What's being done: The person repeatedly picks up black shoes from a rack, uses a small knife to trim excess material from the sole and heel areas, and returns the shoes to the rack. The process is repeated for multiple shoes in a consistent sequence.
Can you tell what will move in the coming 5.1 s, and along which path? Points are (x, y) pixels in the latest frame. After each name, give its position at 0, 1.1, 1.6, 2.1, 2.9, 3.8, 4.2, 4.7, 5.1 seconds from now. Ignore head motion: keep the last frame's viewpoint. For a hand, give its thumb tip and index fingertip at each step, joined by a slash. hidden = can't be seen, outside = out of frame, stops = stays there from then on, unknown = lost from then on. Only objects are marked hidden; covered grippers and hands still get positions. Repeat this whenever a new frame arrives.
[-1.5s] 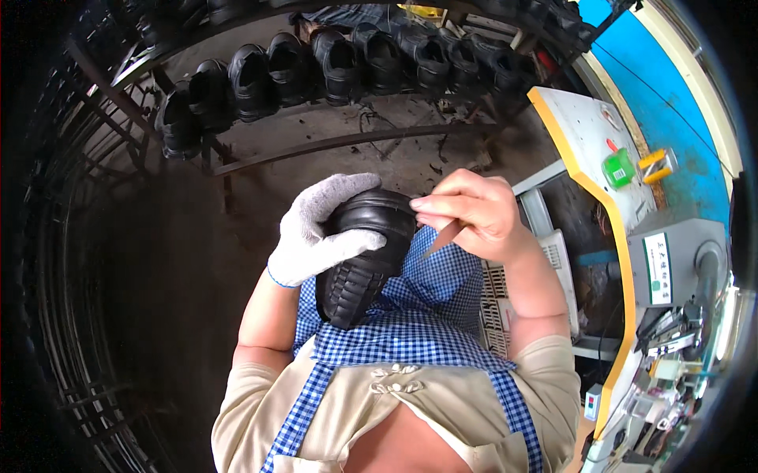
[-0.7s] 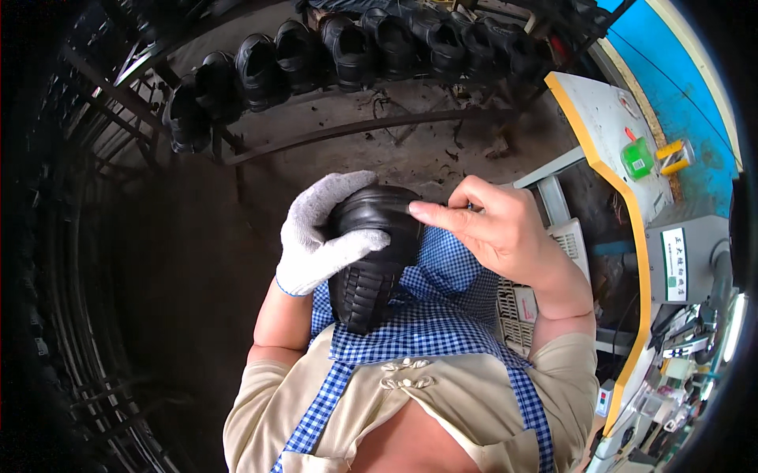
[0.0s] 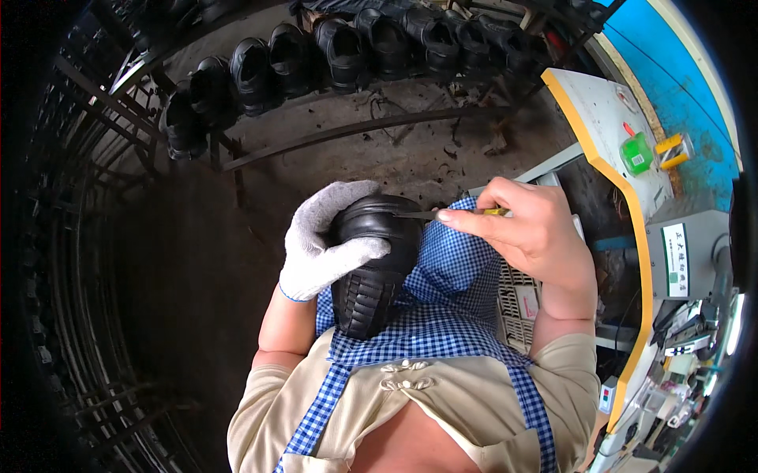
black leather shoe: (372, 263) (353, 196) (368, 204) (367, 237) (370, 239) (378, 248) (358, 233) (402, 190) (618, 79)
small yellow-handled knife: (450, 214) (449, 242) (458, 253) (401, 243) (410, 262) (423, 266) (460, 266) (494, 203) (650, 192)
left hand: (385, 251)/(370, 188) (262, 152)/(291, 134) (265, 166)/(279, 135) (296, 170)/(306, 140) (308, 171)/(315, 146) (323, 176)/(330, 154) (264, 165)/(283, 151) (301, 156)/(316, 147) (360, 158)/(382, 160)
right hand: (482, 227)/(445, 217) (416, 257)/(427, 196) (439, 256)/(430, 215) (406, 238)/(391, 227) (409, 249)/(409, 239) (407, 267)/(420, 250) (445, 276)/(449, 252) (465, 233)/(460, 209) (620, 167)/(635, 151)

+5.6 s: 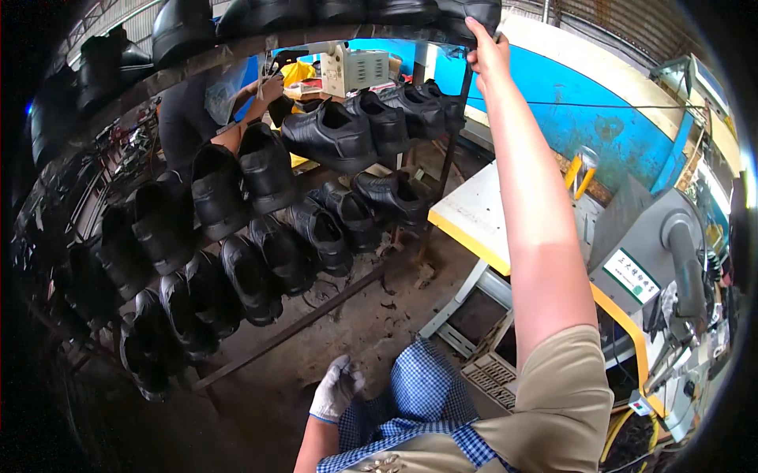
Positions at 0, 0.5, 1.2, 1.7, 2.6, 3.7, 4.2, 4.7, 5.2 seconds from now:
black leather shoe: hidden hidden hidden (493, 18) (356, 405) (328, 397) (294, 403) (334, 399) (323, 389)
small yellow-handled knife: hidden hidden (509, 22) (496, 86) (384, 382) (364, 396) outside hidden hidden
white plastic crate of scraps: (503, 361) (503, 361) (503, 361) (503, 361) (503, 361) (503, 361) (503, 361) (523, 372) (530, 360)
left hand: (334, 370)/(347, 360) (336, 359)/(349, 351) (340, 359)/(352, 351) (346, 368)/(357, 359) (337, 402)/(348, 393) (355, 400)/(356, 385) (342, 398)/(334, 386) (326, 409)/(334, 391) (398, 446)/(388, 430)
right hand: (465, 19)/(477, 28) (492, 28)/(496, 34) (484, 18)/(498, 22) (489, 28)/(510, 29) (374, 419)/(361, 364) (377, 390)/(374, 379) outside (542, 340)/(554, 328) (399, 395)/(374, 387)

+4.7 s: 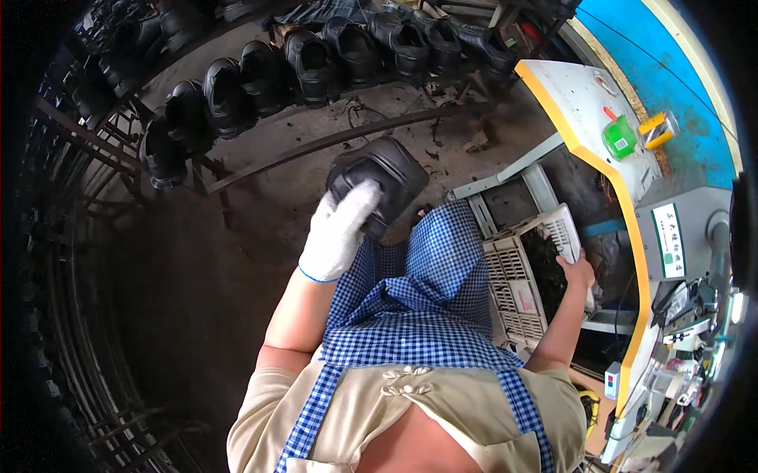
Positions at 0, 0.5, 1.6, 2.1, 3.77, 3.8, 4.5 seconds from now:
black leather shoe: (379, 180) (360, 183) (415, 240) (462, 235) (515, 208) stops
small yellow-handled knife: hidden hidden hidden hidden (659, 210) (663, 209) (659, 178)
thin metal tool: hidden hidden hidden (625, 144) (632, 162) (639, 157) (637, 146)
left hand: (367, 187)/(380, 173) (418, 274)/(415, 250) (411, 190)/(411, 169) (481, 193)/(476, 175) (560, 163)/(549, 153) stops
right hand: (566, 256)/(580, 252) (437, 216)/(408, 207) (610, 177)/(620, 177) (637, 147)/(634, 147) (648, 188)/(644, 179) (653, 186)/(650, 177) (655, 163)/(650, 160)

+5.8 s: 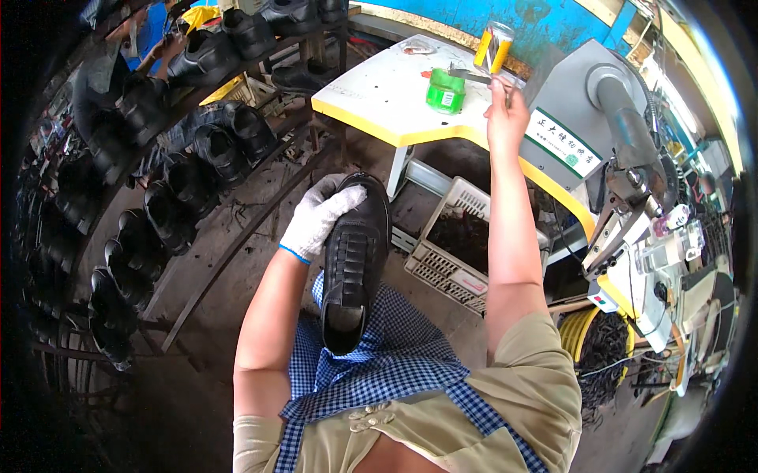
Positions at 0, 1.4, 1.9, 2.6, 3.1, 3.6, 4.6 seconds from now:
black leather shoe: (354, 260) (282, 339) stops
small yellow-handled knife: (483, 79) (283, 283) (277, 283) (283, 289) (284, 287) (278, 286) (277, 284)
left hand: (358, 192)/(358, 183) (264, 306)/(252, 285) (261, 307)/(250, 287) (268, 308)/(256, 290) (270, 309)/(257, 291) (267, 309)/(254, 292) (272, 309)/(260, 290)
right hand: (494, 82)/(491, 79) (311, 287)/(280, 279) (292, 291)/(274, 279) (305, 294)/(280, 285) (316, 291)/(283, 285) (295, 294)/(274, 282) (307, 281)/(279, 283)

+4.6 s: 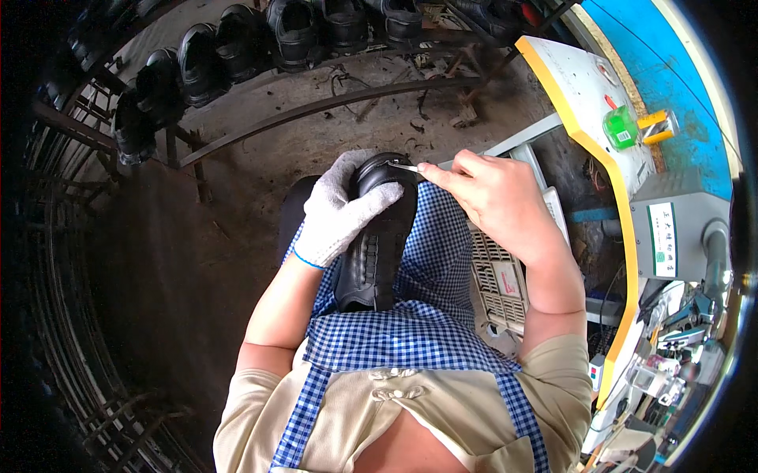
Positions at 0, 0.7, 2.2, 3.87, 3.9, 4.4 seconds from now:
black leather shoe: (375, 234) (383, 241) (377, 237) (384, 243) (385, 242) (396, 249)
small yellow-handled knife: (420, 169) (434, 180) (428, 181) (457, 179) (458, 179) (464, 194)
left hand: (396, 191)/(378, 161) (415, 201)/(397, 167) (392, 199)/(377, 165) (410, 209)/(400, 171) (411, 209)/(400, 172) (430, 223)/(414, 184)
right hand: (455, 188)/(425, 169) (459, 194)/(441, 178) (446, 197)/(431, 176) (469, 191)/(447, 181) (469, 192)/(446, 182) (485, 206)/(467, 193)

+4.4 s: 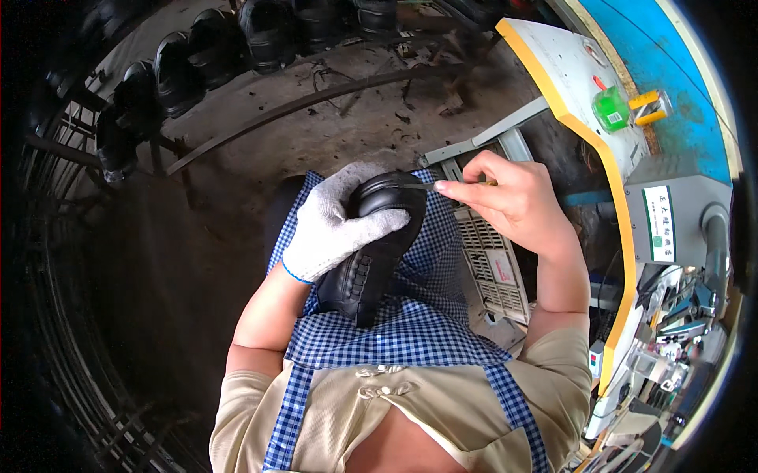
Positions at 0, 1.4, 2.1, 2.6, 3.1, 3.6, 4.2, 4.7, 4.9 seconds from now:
black leather shoe: (373, 248) (385, 259) (380, 260) (381, 261) (356, 246) (346, 251) (344, 254) (338, 249) (332, 233)
small yellow-handled knife: (441, 187) (440, 196) (452, 196) (456, 200) (439, 186) (393, 196) (391, 204) (398, 195) (404, 145)
left hand: (405, 220)/(389, 180) (424, 231)/(408, 195) (421, 234)/(404, 197) (419, 237)/(403, 200) (369, 222)/(360, 175) (362, 227)/(349, 178) (355, 237)/(340, 183) (347, 222)/(332, 176) (321, 202)/(311, 157)
right hand: (464, 198)/(443, 186) (469, 207)/(444, 197) (478, 211)/(457, 203) (477, 213)/(460, 205) (459, 202)/(442, 186) (420, 211)/(394, 198) (415, 219)/(395, 203) (423, 211)/(401, 194) (414, 170)/(405, 145)

